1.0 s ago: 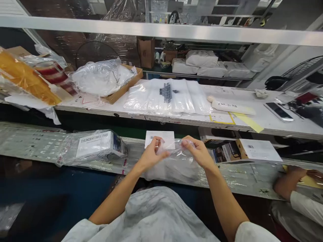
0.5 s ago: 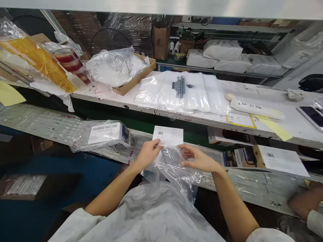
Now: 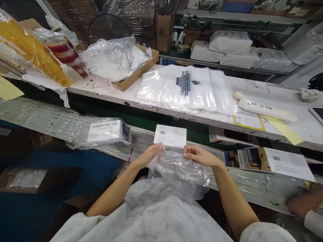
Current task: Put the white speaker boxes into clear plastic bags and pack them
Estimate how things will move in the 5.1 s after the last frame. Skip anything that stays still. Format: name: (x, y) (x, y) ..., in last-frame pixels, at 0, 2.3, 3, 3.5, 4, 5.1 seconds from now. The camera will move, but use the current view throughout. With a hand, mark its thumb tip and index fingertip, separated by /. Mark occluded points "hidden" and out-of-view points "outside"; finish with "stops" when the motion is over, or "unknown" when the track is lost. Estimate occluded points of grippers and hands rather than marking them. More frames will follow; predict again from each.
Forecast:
white speaker box: (170, 139) hidden hidden (165, 154) (160, 149) (88, 156)
clear plastic bag: (178, 171) hidden hidden (166, 156) (161, 149) (91, 156)

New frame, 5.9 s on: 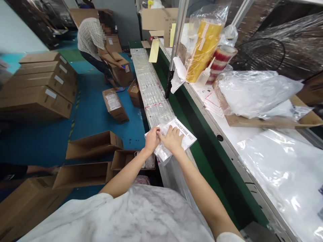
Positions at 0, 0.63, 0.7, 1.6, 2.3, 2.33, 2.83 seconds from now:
white speaker box: (163, 145) (142, 153) (134, 157) (123, 164) (114, 157) (115, 158) (125, 163)
clear plastic bag: (163, 148) (142, 153) (134, 157) (123, 166) (116, 159) (117, 159) (128, 165)
white speaker box in clear bag: (182, 135) (166, 141) (158, 144) (134, 156) (130, 154) (131, 155) (139, 159)
right hand: (161, 131)/(171, 127) (150, 145)/(148, 145) (142, 148)/(139, 149) (130, 167)/(131, 171) (128, 158)/(130, 160) (128, 158)/(130, 160) unknown

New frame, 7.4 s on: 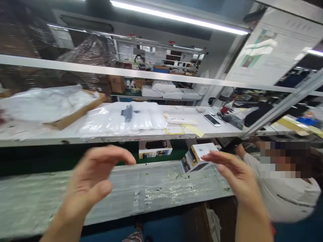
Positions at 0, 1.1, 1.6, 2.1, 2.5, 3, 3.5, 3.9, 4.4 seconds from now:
white speaker box: (199, 157) (181, 163) (114, 181) (115, 176) stops
clear plastic bag: hidden hidden hidden (108, 117) (105, 118) (127, 118) (152, 156) (156, 182) (152, 216)
left hand: (106, 181)/(112, 153) (174, 155)/(173, 156) (100, 176)/(101, 178) (89, 122)/(89, 121) (86, 117)/(85, 105) (95, 111)/(97, 108) (100, 138)/(109, 142) (136, 190)/(131, 185) (122, 184)/(119, 196)
right hand: (213, 167)/(208, 156) (193, 164)/(183, 166) (133, 177)/(129, 175) (96, 129)/(97, 124) (93, 107)/(95, 110) (116, 102)/(124, 106) (148, 146)/(152, 115) (178, 181)/(174, 182) (161, 169)/(164, 177)

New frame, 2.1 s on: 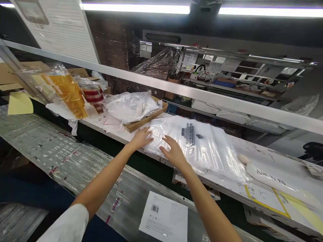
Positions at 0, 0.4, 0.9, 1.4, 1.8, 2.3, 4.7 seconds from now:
clear plastic bag: (174, 138) (172, 138) (207, 158) outside outside outside hidden
left hand: (155, 136)/(153, 132) (160, 136)/(161, 120) (175, 137)/(176, 132) outside outside outside unknown
right hand: (160, 147)/(161, 139) (169, 126)/(167, 128) (223, 147)/(219, 147) outside outside outside unknown

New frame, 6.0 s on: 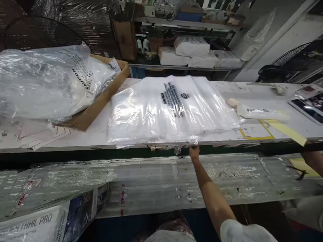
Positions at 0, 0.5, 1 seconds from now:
white speaker box: (169, 148) (172, 160) (176, 176)

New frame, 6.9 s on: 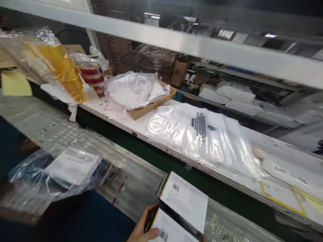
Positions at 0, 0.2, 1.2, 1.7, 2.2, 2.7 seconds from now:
white speaker box: (172, 231) (181, 228) (182, 241) outside stops
yellow sticker sheet: hidden hidden (313, 219) outside (204, 226) (174, 205)
left hand: (155, 225)/(157, 201) (161, 200)/(161, 186) unknown

